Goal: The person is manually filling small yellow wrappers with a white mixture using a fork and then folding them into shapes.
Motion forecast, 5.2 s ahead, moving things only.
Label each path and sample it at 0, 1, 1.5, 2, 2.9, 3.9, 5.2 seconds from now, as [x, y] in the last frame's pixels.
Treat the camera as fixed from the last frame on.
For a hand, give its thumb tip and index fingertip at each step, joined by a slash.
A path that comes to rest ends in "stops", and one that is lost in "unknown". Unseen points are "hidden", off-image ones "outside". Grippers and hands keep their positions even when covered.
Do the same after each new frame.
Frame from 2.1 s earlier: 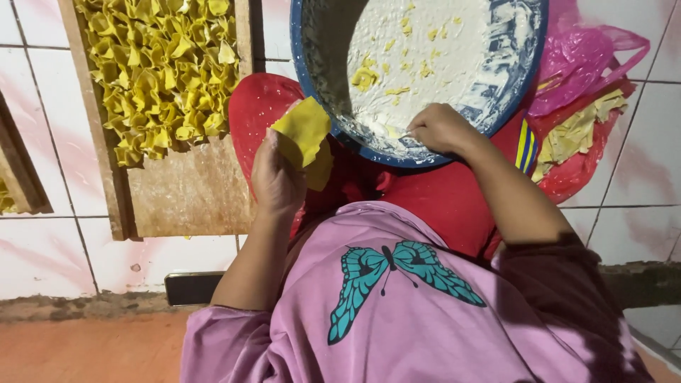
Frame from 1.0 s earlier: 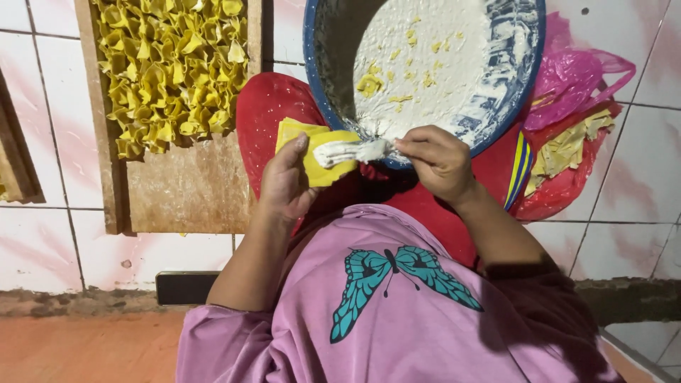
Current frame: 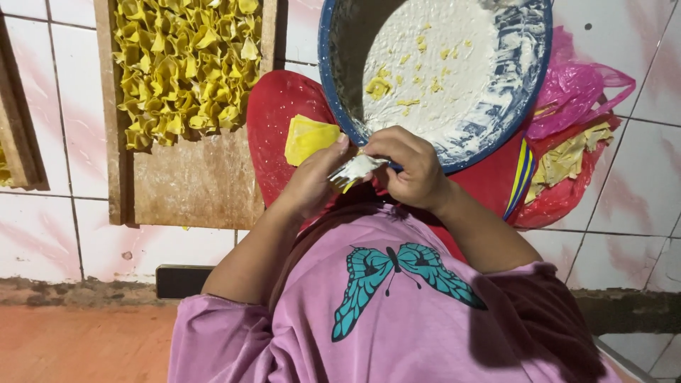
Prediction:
metal fork: [375, 163] [369, 164] [390, 133] [381, 147] [377, 144] [379, 145] [431, 131]
yellow wrapper: [350, 177] [349, 174] [353, 167] [356, 166] [223, 149] [212, 129] hidden
yellow wrapper: hidden hidden hidden hidden [313, 147] [313, 147] [329, 147]
left hand: [347, 132]/[370, 155] [346, 164]/[346, 146] [347, 168]/[348, 153] [352, 165]/[350, 150] [223, 154]/[213, 141] [234, 135]/[224, 133] [327, 168]/[329, 162]
right hand: [366, 161]/[364, 150] [356, 162]/[358, 160] [388, 153]/[384, 166] [361, 175]/[365, 158] [371, 156]/[370, 154] [373, 154]/[372, 153] [447, 136]/[446, 141]

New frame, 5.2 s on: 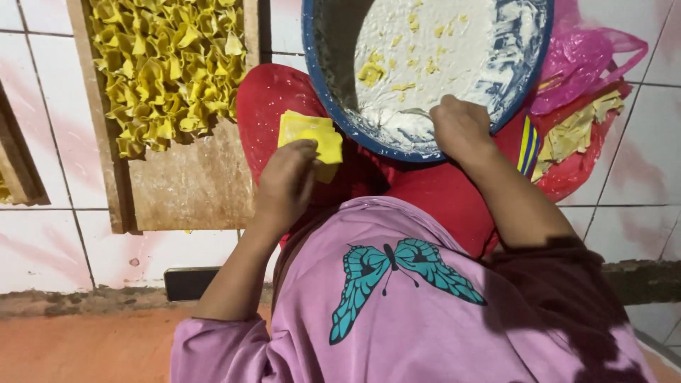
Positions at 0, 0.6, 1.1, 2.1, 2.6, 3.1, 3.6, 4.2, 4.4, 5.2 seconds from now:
metal fork: [426, 114] [428, 128] [367, 125] [368, 142] [369, 142] [384, 113] [370, 128] [379, 106] [379, 113] [415, 121]
yellow wrapper: [316, 140] [309, 133] [342, 111] [341, 153] [343, 147] [352, 143] [352, 140] [221, 135] [213, 125] hidden
left hand: [317, 162]/[318, 157] [297, 135]/[297, 123] [317, 112]/[328, 101] [334, 132]/[349, 149] [338, 142]/[343, 125] [340, 143]/[344, 127] [348, 148]/[345, 130] [232, 136]/[222, 136] [217, 134]/[207, 131] [331, 181]/[330, 177]
right hand: [442, 118]/[442, 123] [437, 128]/[432, 129] [381, 137]/[376, 126] [350, 143]/[342, 124] [353, 141]/[350, 141] [375, 134]/[372, 132] [353, 147]/[359, 136] [372, 128]/[369, 121] [374, 130]/[372, 125] [425, 122]/[425, 125]

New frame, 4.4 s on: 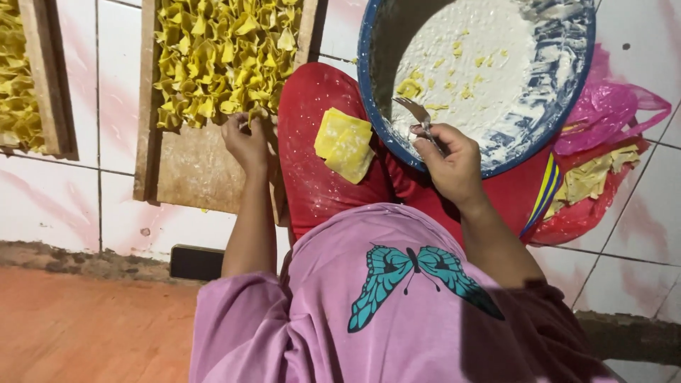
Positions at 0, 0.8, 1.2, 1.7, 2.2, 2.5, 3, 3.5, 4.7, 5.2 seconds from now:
metal fork: [425, 124] [446, 141] [450, 146] [439, 132] [420, 127] [399, 131] [393, 128] [391, 136] stops
left hand: [255, 122]/[247, 117] [365, 182]/[364, 179] [368, 184]/[366, 179] [378, 173]/[373, 163] [360, 170]/[357, 170] [363, 160]/[360, 161] [368, 169]/[367, 167] [371, 166]/[369, 164] [363, 161]/[366, 163] [358, 160]/[360, 159]
right hand: [417, 139]/[416, 135] [456, 143]/[455, 146] [460, 150]/[453, 154] [451, 142]/[449, 142] [413, 145]/[420, 145] [381, 153]/[394, 146] [380, 147]/[391, 143] [382, 156]/[391, 150] [369, 159]/[386, 149] [376, 157]/[393, 149]

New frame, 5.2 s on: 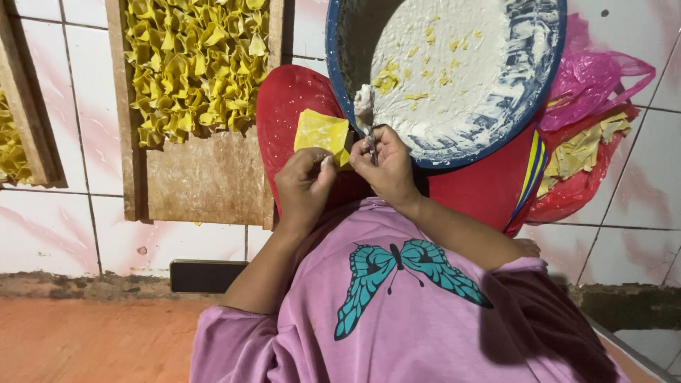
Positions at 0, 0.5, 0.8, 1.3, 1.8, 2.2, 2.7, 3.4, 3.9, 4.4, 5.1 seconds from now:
metal fork: [368, 132] [350, 126] [349, 124] [349, 128] [354, 124] [352, 139] [354, 143] [361, 146] [374, 142] [363, 156] [382, 135]
yellow wrapper: [337, 153] [331, 148] [331, 147] [317, 140] [279, 128] [318, 129] [318, 127] [339, 142] [346, 152] [349, 147] [362, 150]
left hand: [330, 160]/[332, 159] [311, 149]/[316, 154] [329, 154]/[322, 144] [285, 146]/[285, 146] [259, 124]/[264, 110] [290, 121]/[310, 111] [283, 125]/[307, 119] [317, 125]/[340, 159] [327, 132]/[350, 126] [354, 151]/[355, 132] [360, 153]/[356, 137]
right hand: [351, 155]/[366, 144] [342, 151]/[347, 137] [339, 146]/[340, 140] [336, 150]/[342, 145] [365, 143]/[355, 137] [367, 145]/[356, 134] [369, 150]/[360, 142] [358, 138]/[358, 136] [364, 144]/[364, 143] [368, 147]/[357, 147] [364, 159]/[378, 155]

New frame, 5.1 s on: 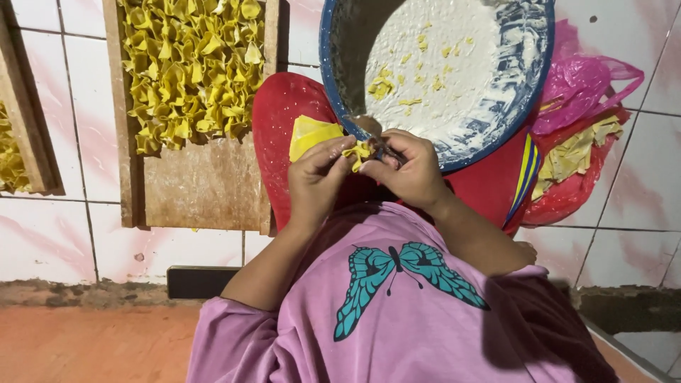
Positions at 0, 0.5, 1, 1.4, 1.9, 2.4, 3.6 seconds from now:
metal fork: [377, 138] [354, 141] [387, 119] [403, 125] [438, 124] [428, 133] [402, 109]
yellow wrapper: [358, 153] [323, 153] [231, 130] hidden hidden hidden hidden
yellow wrapper: hidden hidden [322, 146] [322, 146] [325, 140] [312, 132] [384, 121]
left hand: [356, 156]/[352, 141] [314, 157]/[317, 151] [249, 145]/[242, 145] [244, 134]/[242, 127] [343, 160]/[345, 158] [298, 125]/[296, 121] [390, 108]/[396, 125]
right hand: [360, 162]/[373, 158] [356, 159]/[357, 146] [381, 140]/[379, 135] [413, 133]/[407, 125] [452, 129]/[447, 131] [438, 137]/[433, 134] [399, 110]/[400, 105]

